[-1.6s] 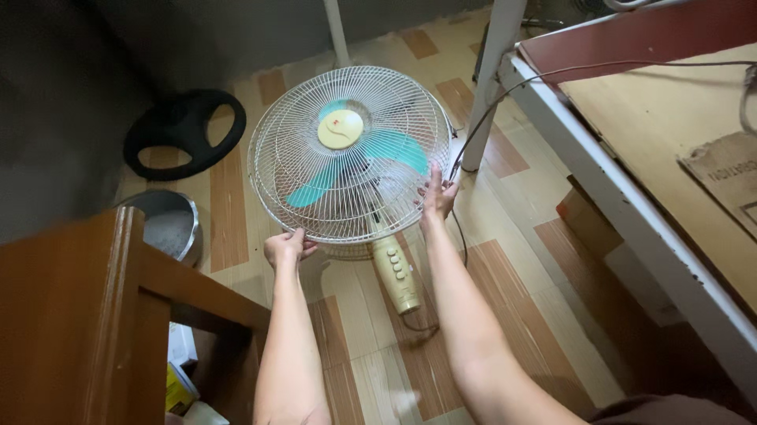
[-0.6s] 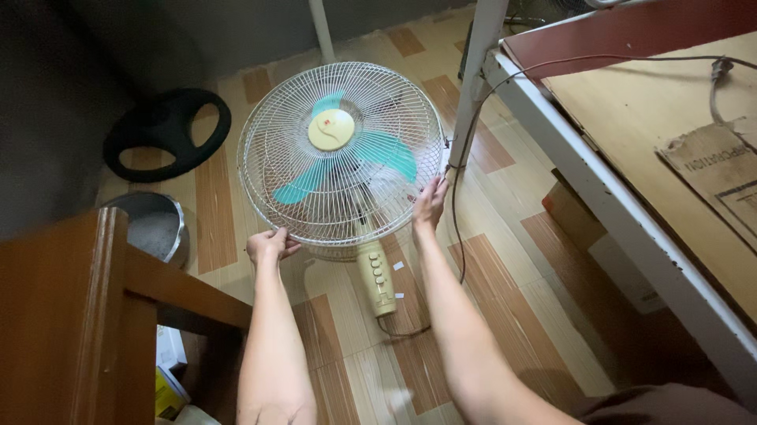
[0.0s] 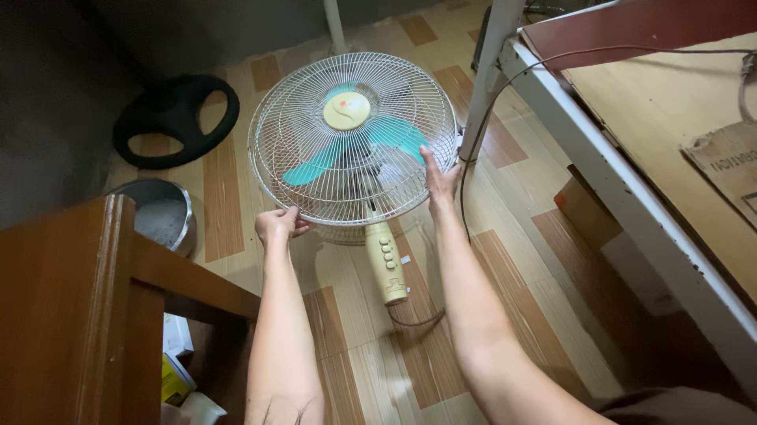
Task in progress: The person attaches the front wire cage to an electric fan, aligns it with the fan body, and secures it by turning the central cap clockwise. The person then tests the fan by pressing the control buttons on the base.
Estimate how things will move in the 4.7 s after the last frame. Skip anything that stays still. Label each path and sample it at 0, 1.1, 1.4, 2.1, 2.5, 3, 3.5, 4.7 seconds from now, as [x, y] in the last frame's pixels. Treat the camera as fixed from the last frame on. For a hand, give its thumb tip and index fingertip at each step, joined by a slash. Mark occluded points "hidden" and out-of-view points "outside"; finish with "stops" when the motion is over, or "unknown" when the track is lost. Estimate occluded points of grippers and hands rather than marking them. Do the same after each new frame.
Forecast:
left hand: [296, 208]/[297, 215] [300, 208]/[302, 214] [301, 209]/[305, 214] [297, 198]/[266, 193] [340, 138]/[330, 108] [411, 152]/[417, 130] [419, 149]/[426, 135] [451, 127]/[448, 126]
right hand: [423, 150]/[461, 153] [429, 141]/[454, 155] [433, 144]/[450, 153] [438, 148]/[451, 157] [432, 147]/[457, 152] [431, 149]/[446, 159] [426, 147]/[446, 157] [428, 144]/[448, 148]

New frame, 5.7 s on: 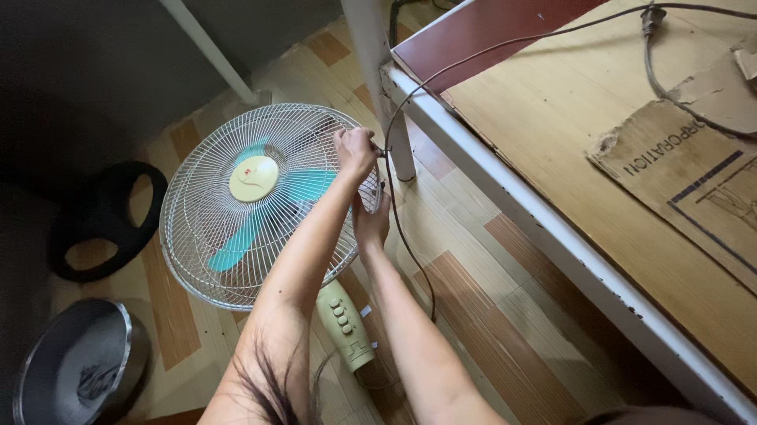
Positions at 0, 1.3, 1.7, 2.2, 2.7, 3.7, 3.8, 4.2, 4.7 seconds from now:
left hand: [373, 145]/[375, 139] [375, 150]/[385, 137] [379, 155]/[378, 142] [381, 167]/[386, 167] [379, 158]/[381, 161] [395, 150]/[390, 155] [398, 149]/[388, 154] [395, 156]/[388, 162] [375, 153]/[374, 154]
right hand: [358, 188]/[372, 187] [352, 188]/[378, 185] [353, 187]/[375, 185] [355, 185]/[376, 182] [354, 185]/[370, 185] [361, 184]/[375, 182] [362, 184]/[379, 180] [360, 191]/[379, 181] [345, 182]/[366, 172]

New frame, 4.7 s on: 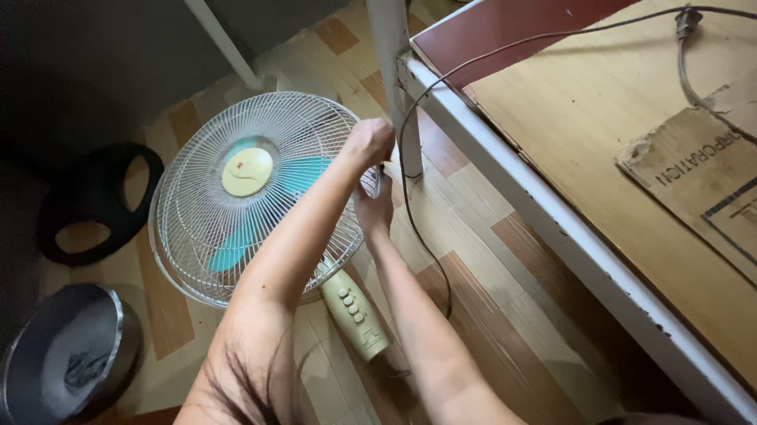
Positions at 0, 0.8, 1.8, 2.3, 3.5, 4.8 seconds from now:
left hand: [384, 149]/[382, 150] [363, 153]/[365, 151] [357, 163]/[358, 164] [350, 156]/[357, 155] [338, 149]/[341, 142] [339, 140]/[342, 144]
right hand: [352, 178]/[374, 169] [334, 174]/[365, 170] [319, 180]/[358, 172] [307, 185]/[352, 174] stops

